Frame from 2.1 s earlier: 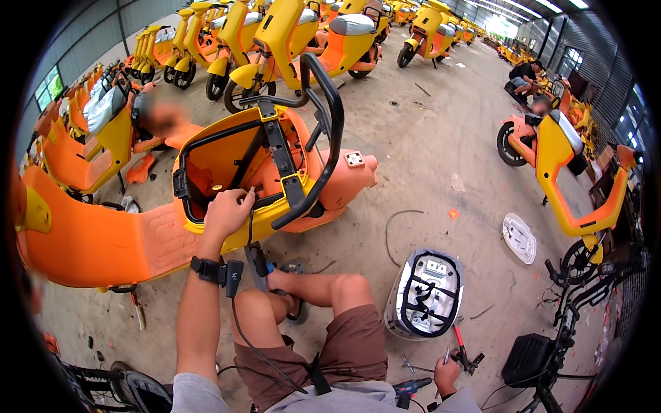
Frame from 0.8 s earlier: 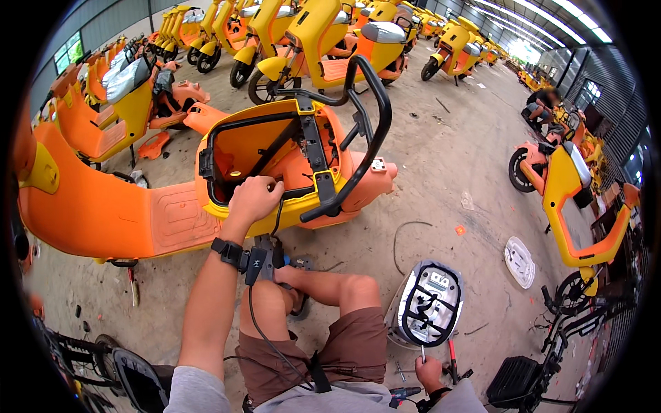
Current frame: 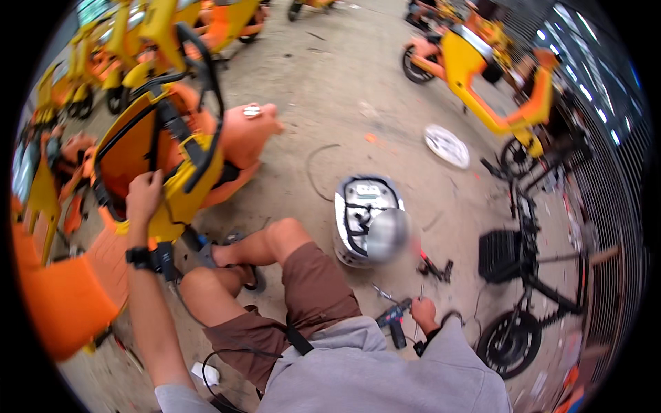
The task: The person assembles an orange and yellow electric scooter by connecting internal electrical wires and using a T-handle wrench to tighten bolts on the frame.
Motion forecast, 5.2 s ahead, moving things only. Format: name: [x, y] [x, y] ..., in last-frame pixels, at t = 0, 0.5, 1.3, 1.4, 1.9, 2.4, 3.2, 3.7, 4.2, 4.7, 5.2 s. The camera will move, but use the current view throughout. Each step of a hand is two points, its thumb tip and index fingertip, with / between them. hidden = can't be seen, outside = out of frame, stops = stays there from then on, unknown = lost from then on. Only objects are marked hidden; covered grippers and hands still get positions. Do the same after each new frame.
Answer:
metal T-handle wrench: [421, 296] [439, 293] [407, 291] [408, 287] [397, 279] stops
black tubular rear rack: [214, 98] [214, 98] [214, 98] [214, 98] [214, 98] [214, 98] [190, 68] [294, 52] [466, 194] [461, 218] [335, 195]
black cable with plug: [172, 219] [160, 216] [172, 215] [173, 213] [180, 205] [189, 200] [189, 198] [184, 203] [175, 213] stops
left hand: [159, 169]/[156, 179] [152, 168]/[149, 173] [161, 171]/[159, 178] [162, 173]/[161, 180] [166, 168]/[165, 177] [170, 170]/[171, 179] [170, 171]/[170, 180] [166, 171]/[166, 177] [160, 167]/[158, 174] [159, 168]/[157, 176] [164, 169]/[160, 182]
right hand: [415, 297]/[415, 304] [429, 302]/[423, 301] [406, 316]/[417, 309] [409, 315]/[418, 310] [426, 293]/[424, 293] [358, 174]/[350, 171] [184, 39]/[187, 57] [327, 11]/[306, 29] [472, 163]/[464, 172] [466, 203]/[458, 208] [341, 182]/[336, 189]

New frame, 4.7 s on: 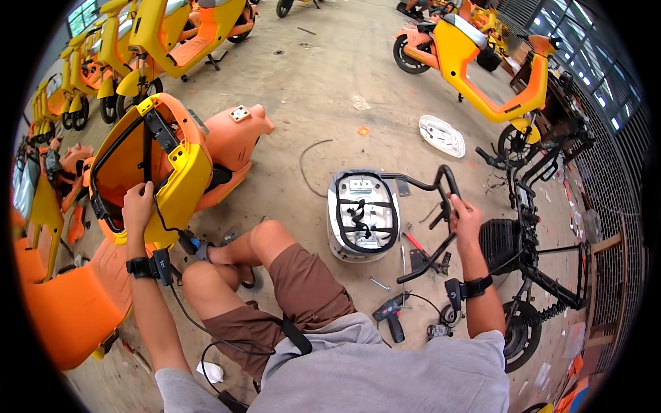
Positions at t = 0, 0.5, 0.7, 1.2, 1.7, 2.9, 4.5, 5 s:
black tubular rear rack: [446, 210] [323, 193] [310, 199] [323, 209] [305, 204] [315, 203] stops
black cable with plug: [164, 225] [164, 222] [166, 216] [165, 217] [173, 214] [191, 188] [196, 189] [190, 194]
left hand: [147, 182]/[147, 189] [152, 183]/[150, 195] [153, 185]/[153, 193] [151, 187]/[152, 195] [155, 186]/[157, 193] [165, 180]/[162, 195] [153, 183]/[156, 197] [170, 190]/[153, 195]
right hand: [452, 194]/[444, 199] [326, 178]/[322, 185] [307, 191]/[306, 197] [321, 207]/[319, 210] [310, 199]/[306, 193] [197, 203]/[196, 209] [201, 200]/[199, 193] [196, 201]/[196, 193]

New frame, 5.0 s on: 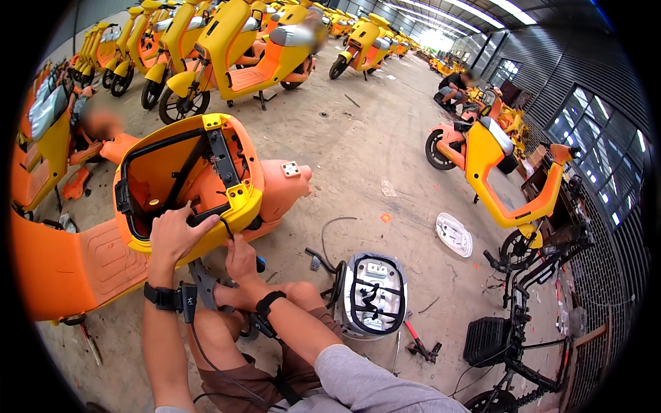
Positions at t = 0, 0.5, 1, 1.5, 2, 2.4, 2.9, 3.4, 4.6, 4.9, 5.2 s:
left hand: [215, 220]/[189, 214] [217, 226]/[189, 220] [218, 227]/[187, 207] [219, 226]/[187, 208] [222, 229]/[187, 212] [223, 229]/[189, 217] [235, 226]/[205, 218] stops
right hand: [230, 239]/[232, 231] [228, 240]/[231, 231] [228, 241]/[230, 232] [227, 241]/[230, 232] [227, 242]/[228, 233] [224, 245]/[226, 236] [223, 246]/[225, 234] [224, 246]/[225, 235] [234, 177]/[234, 171] [231, 177]/[233, 173] [246, 194]/[242, 184]

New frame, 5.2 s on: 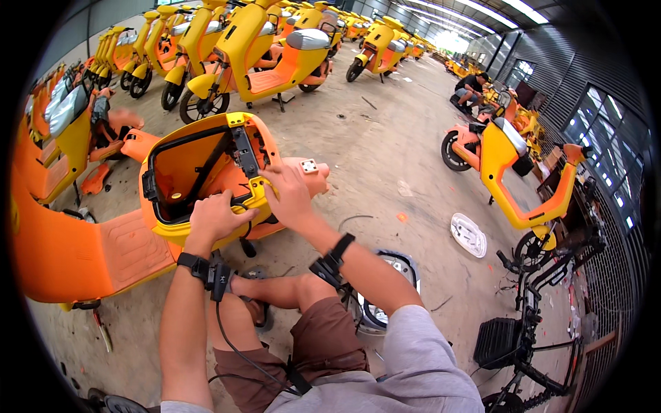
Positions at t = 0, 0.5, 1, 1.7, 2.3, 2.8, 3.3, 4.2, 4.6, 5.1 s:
metal T-handle wrench: [408, 349] [408, 349] [399, 361] [410, 360] [514, 288] [337, 102] [242, 90] [218, 91] [239, 94] [254, 102]
left hand: [257, 213]/[227, 206] [248, 206]/[224, 194] [223, 194]/[205, 180] [248, 207]/[224, 198] [258, 209]/[231, 208] [260, 210]/[232, 209] [262, 211]/[235, 210] [260, 211]/[233, 209] [257, 209]/[230, 208] [254, 210]/[229, 208]
right hand: [268, 186]/[265, 177] [406, 308]/[404, 307] [393, 386]/[397, 382] [407, 378]/[408, 377] [518, 277]/[516, 277] [368, 57]/[370, 66] [275, 35]/[286, 40] [248, 53]/[250, 46] [238, 61]/[247, 54] [230, 68]/[245, 62]

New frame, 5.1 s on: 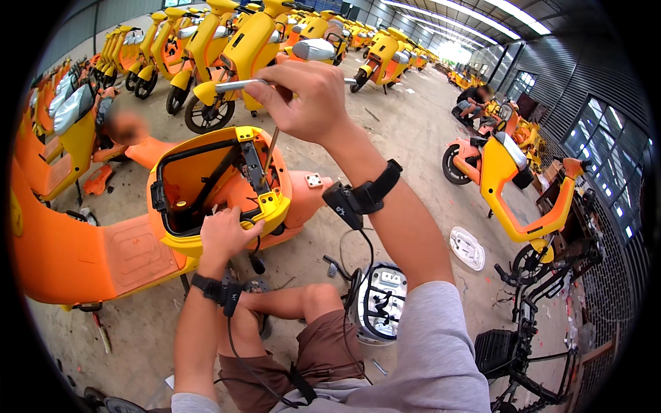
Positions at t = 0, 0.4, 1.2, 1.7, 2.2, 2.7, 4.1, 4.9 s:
metal T-handle wrench: [276, 134] [280, 135] [263, 142] [266, 135] [295, 124] [275, 125] [285, 115] [274, 124]
left hand: [262, 224]/[236, 221] [263, 224]/[237, 221] [265, 223]/[238, 222] [268, 223]/[241, 223] [266, 222]/[238, 221] [267, 223]/[240, 222] [268, 103]/[281, 81] [304, 91]/[286, 84]
right hand: [248, 92]/[261, 85] [260, 92]/[287, 93] [233, 88]/[264, 94] [249, 79]/[258, 94] [303, 66]/[294, 75] [275, 57]/[272, 44] [306, 67]/[303, 74] [271, 66]/[281, 44]

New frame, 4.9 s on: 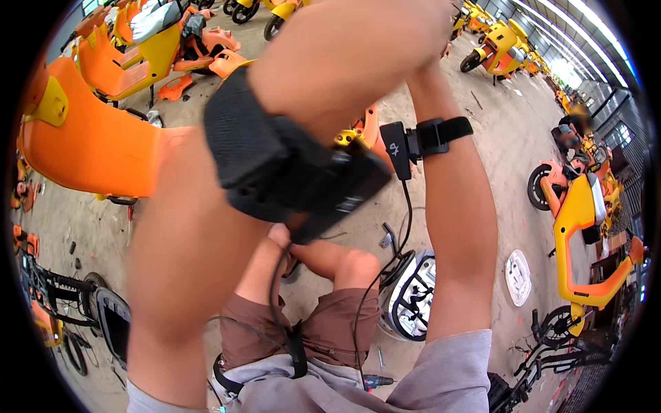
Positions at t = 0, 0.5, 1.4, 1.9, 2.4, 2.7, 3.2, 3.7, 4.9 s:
metal T-handle wrench: [373, 44] [364, 50] [442, 6] [380, 50] [390, 61] [390, 51] [380, 42] [376, 39] [366, 48]
left hand: [419, 14]/[398, 2] outside [435, 15]/[424, 4] [435, 8]/[388, 3] [428, 15]/[429, 16] [413, 11]/[434, 22] [404, 1]/outside outside [391, 5]/outside
right hand: outside outside [391, 113]/[405, 105] [369, 115]/[370, 112] stops

